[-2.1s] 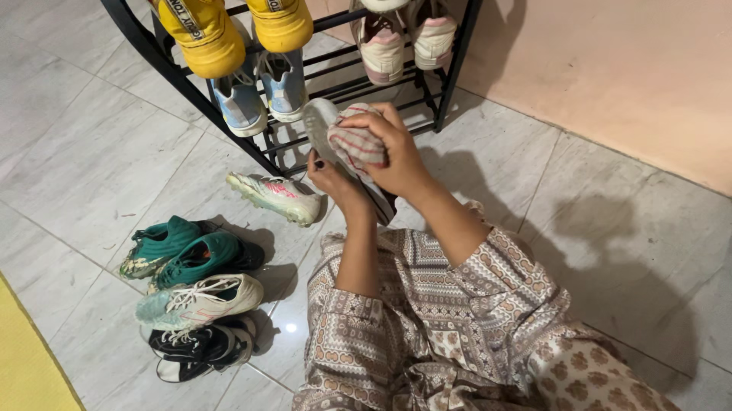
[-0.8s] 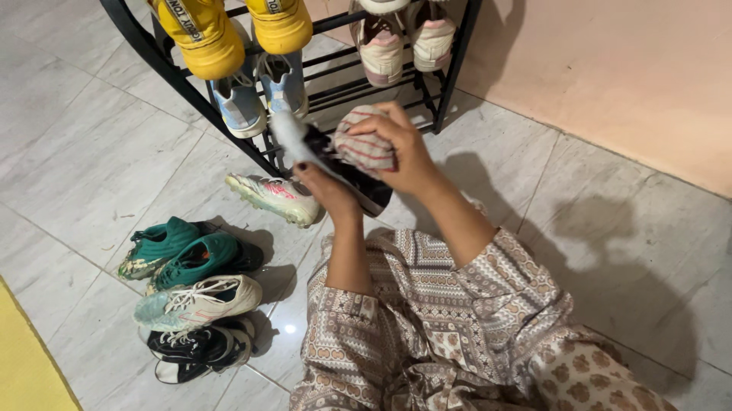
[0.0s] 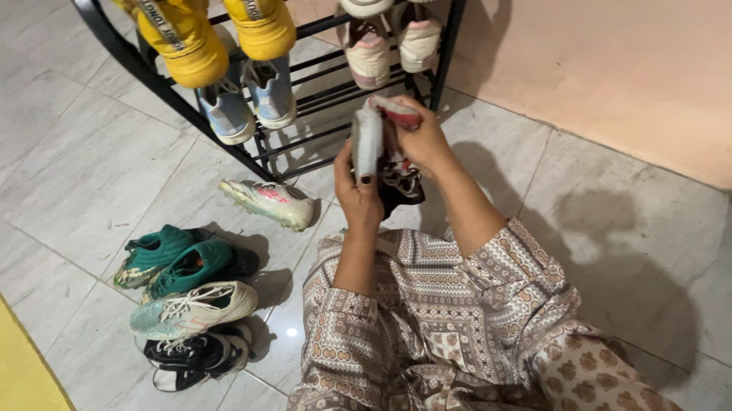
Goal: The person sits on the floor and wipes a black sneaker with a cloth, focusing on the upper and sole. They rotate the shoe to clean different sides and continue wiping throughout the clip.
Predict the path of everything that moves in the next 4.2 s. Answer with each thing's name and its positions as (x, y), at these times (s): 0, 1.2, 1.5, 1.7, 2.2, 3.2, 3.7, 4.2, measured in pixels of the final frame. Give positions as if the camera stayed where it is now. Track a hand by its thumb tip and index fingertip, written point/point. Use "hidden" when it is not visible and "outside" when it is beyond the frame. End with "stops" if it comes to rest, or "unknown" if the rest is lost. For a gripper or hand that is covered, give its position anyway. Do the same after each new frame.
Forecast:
black sneaker with white sole and laces: (381, 162) (385, 155) (373, 155) (360, 150) (393, 159) (393, 157) (378, 161) (318, 178)
beige cloth with red stripes: (393, 116) (400, 117) (411, 176) (407, 118) (401, 109) (409, 107) (396, 124) (422, 105)
left hand: (366, 174)/(352, 141) (394, 190)/(357, 141) (378, 181)/(345, 139) (366, 173)/(331, 139) (408, 197)/(365, 146) (409, 196)/(365, 145) (386, 201)/(349, 152) (270, 181)/(311, 141)
right hand: (387, 118)/(379, 105) (385, 126)/(369, 118) (388, 149)/(379, 141) (400, 109)/(396, 94) (395, 116)/(388, 97) (409, 112)/(399, 98) (380, 136)/(364, 133) (413, 94)/(412, 79)

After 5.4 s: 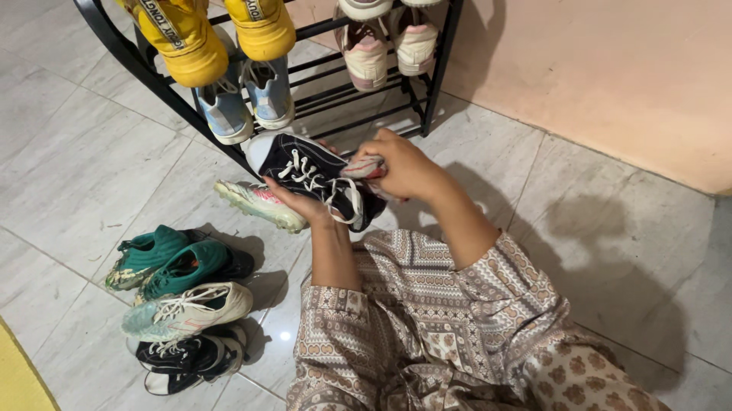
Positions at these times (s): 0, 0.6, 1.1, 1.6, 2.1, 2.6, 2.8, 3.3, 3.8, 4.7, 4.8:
black sneaker with white sole and laces: (316, 178) (358, 187) (339, 173) (305, 183) (299, 181) (306, 179) (296, 177) (358, 171) (311, 173) (333, 169) (332, 167)
beige cloth with red stripes: (366, 171) (376, 120) (353, 146) (378, 173) (333, 173) (367, 174) (392, 139) (348, 141) (351, 183) (343, 155) (340, 164)
left hand: (264, 177)/(297, 141) (315, 160)/(341, 146) (295, 161)/(320, 138) (256, 200)/(278, 157) (265, 212)/(290, 183) (256, 199)/(272, 168) (248, 207)/(258, 170) (326, 170)/(324, 152) (267, 185)/(278, 162) (317, 164)/(306, 157) (303, 169)/(300, 161)
right hand: (371, 184)/(358, 164) (370, 125)/(370, 102) (353, 166)/(347, 141) (380, 180)/(368, 163) (327, 195)/(316, 174) (372, 192)/(358, 170) (393, 151)/(383, 129) (351, 154)/(338, 125) (363, 201)/(339, 180) (340, 174)/(336, 150) (339, 183)/(331, 160)

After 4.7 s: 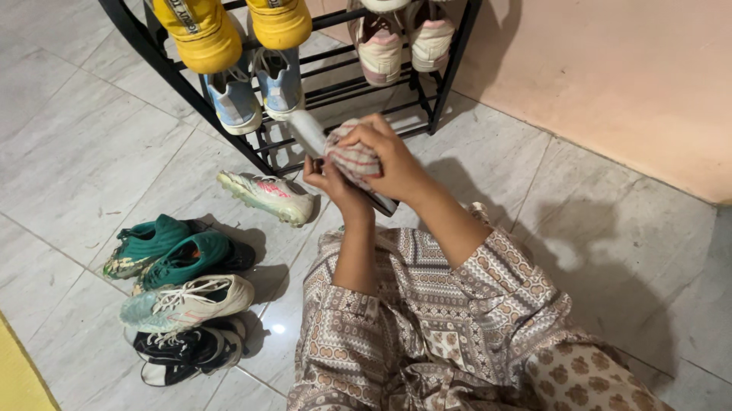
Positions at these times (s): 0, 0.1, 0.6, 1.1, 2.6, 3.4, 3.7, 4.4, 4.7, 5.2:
black sneaker with white sole and laces: (340, 166) (339, 163) (311, 165) (365, 165) (367, 172) (310, 169) (330, 167) (309, 168) (323, 161) (372, 194)
beige cloth with red stripes: (352, 152) (349, 160) (389, 174) (362, 139) (364, 126) (376, 179) (351, 144) (379, 182) (417, 134) (386, 120)
left hand: (325, 159)/(313, 153) (310, 164)/(306, 156) (263, 173)/(265, 161) (335, 156)/(328, 137) (330, 156)/(346, 136) (258, 178)/(269, 149) (289, 168)/(304, 147) (257, 181)/(273, 152) (281, 152)/(286, 144) (351, 153)/(351, 147)
right hand: (349, 170)/(346, 146) (347, 180)/(340, 156) (395, 191)/(377, 171) (349, 158)/(348, 130) (354, 140)/(358, 111) (384, 194)/(370, 176) (343, 167)/(340, 136) (390, 197)/(377, 181) (410, 145)/(405, 119) (377, 137)/(377, 108)

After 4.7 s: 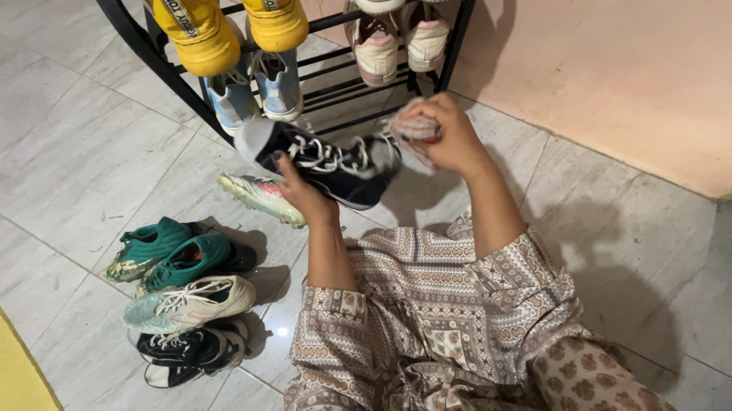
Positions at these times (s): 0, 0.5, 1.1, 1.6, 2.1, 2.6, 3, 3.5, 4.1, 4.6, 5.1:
black sneaker with white sole and laces: (320, 162) (369, 194) (303, 189) (330, 187) (350, 193) (302, 193) (314, 183) (314, 182) (297, 184) (367, 191) (355, 181)
beige cloth with red stripes: (413, 134) (380, 120) (355, 173) (392, 123) (366, 135) (352, 164) (385, 124) (340, 165) (395, 173) (370, 134) (377, 129)
left hand: (278, 154)/(283, 146) (348, 154)/(348, 147) (247, 195)/(269, 175) (295, 173)/(271, 162) (306, 167)/(310, 151) (249, 201)/(259, 173) (263, 191)/(262, 170) (268, 189)/(273, 169) (242, 200)/(247, 175) (351, 160)/(337, 147) (320, 163)/(322, 149)
right hand: (406, 144)/(401, 119) (372, 137)/(372, 108) (358, 191)/(345, 164) (381, 138)/(382, 113) (351, 146)/(356, 122) (350, 187)/(340, 158) (373, 148)/(380, 116) (348, 183)/(331, 158) (396, 187)/(387, 174) (351, 155)/(357, 124) (368, 125)/(367, 110)

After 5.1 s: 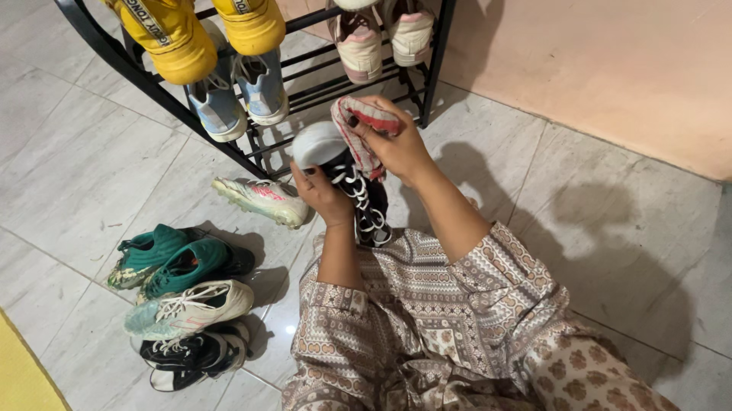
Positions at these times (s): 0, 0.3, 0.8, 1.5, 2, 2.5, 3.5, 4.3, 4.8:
black sneaker with white sole and laces: (345, 183) (308, 188) (286, 190) (290, 186) (282, 190) (318, 183) (295, 191) (308, 193) (307, 171)
beige cloth with red stripes: (363, 129) (344, 162) (373, 140) (328, 181) (391, 167) (327, 150) (388, 121) (342, 160) (375, 125)
left hand: (308, 166)/(311, 152) (254, 194)/(261, 171) (231, 212)/(242, 183) (241, 206)/(250, 175) (225, 217)/(234, 189) (279, 188)/(282, 167) (241, 210)/(249, 187) (254, 206)/(268, 178) (248, 184)/(259, 152)
right hand: (353, 126)/(352, 110) (341, 166)/(338, 145) (369, 159)/(362, 131) (347, 199)/(317, 181) (400, 182)/(390, 174) (328, 168)/(318, 142) (379, 141)/(376, 116) (345, 179)/(330, 152) (366, 146)/(364, 115)

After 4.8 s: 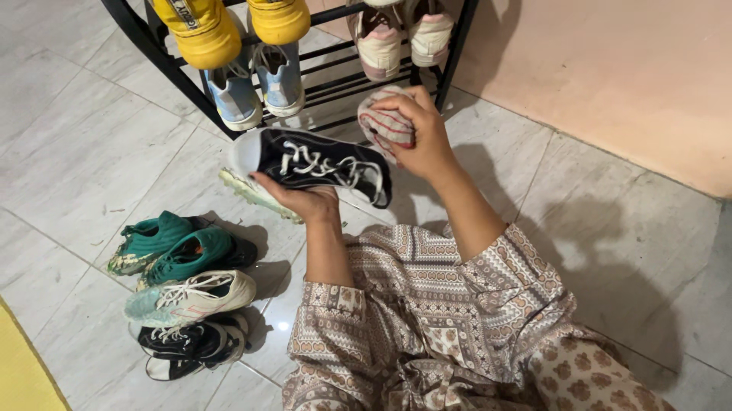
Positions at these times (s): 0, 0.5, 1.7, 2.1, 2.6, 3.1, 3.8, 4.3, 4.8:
black sneaker with white sole and laces: (313, 164) (369, 173) (382, 179) (383, 174) (369, 174) (315, 168) (332, 162) (309, 165) (309, 172)
beige cloth with red stripes: (385, 120) (357, 137) (386, 119) (391, 120) (338, 140) (337, 174) (324, 165) (356, 164) (392, 123)
left hand: (254, 174)/(266, 144) (316, 153)/(343, 125) (379, 154)/(358, 132) (353, 172)/(342, 136) (314, 155)/(314, 133) (259, 180)/(275, 151) (287, 168)/(297, 162) (243, 195)/(260, 163) (244, 199)/(256, 168)
right hand: (375, 140)/(375, 109) (351, 157)/(343, 132) (374, 118)/(381, 98) (380, 121)/(380, 113) (336, 153)/(334, 119) (346, 193)/(326, 170) (326, 186)/(313, 161) (363, 189)/(343, 166) (377, 147)/(375, 118)

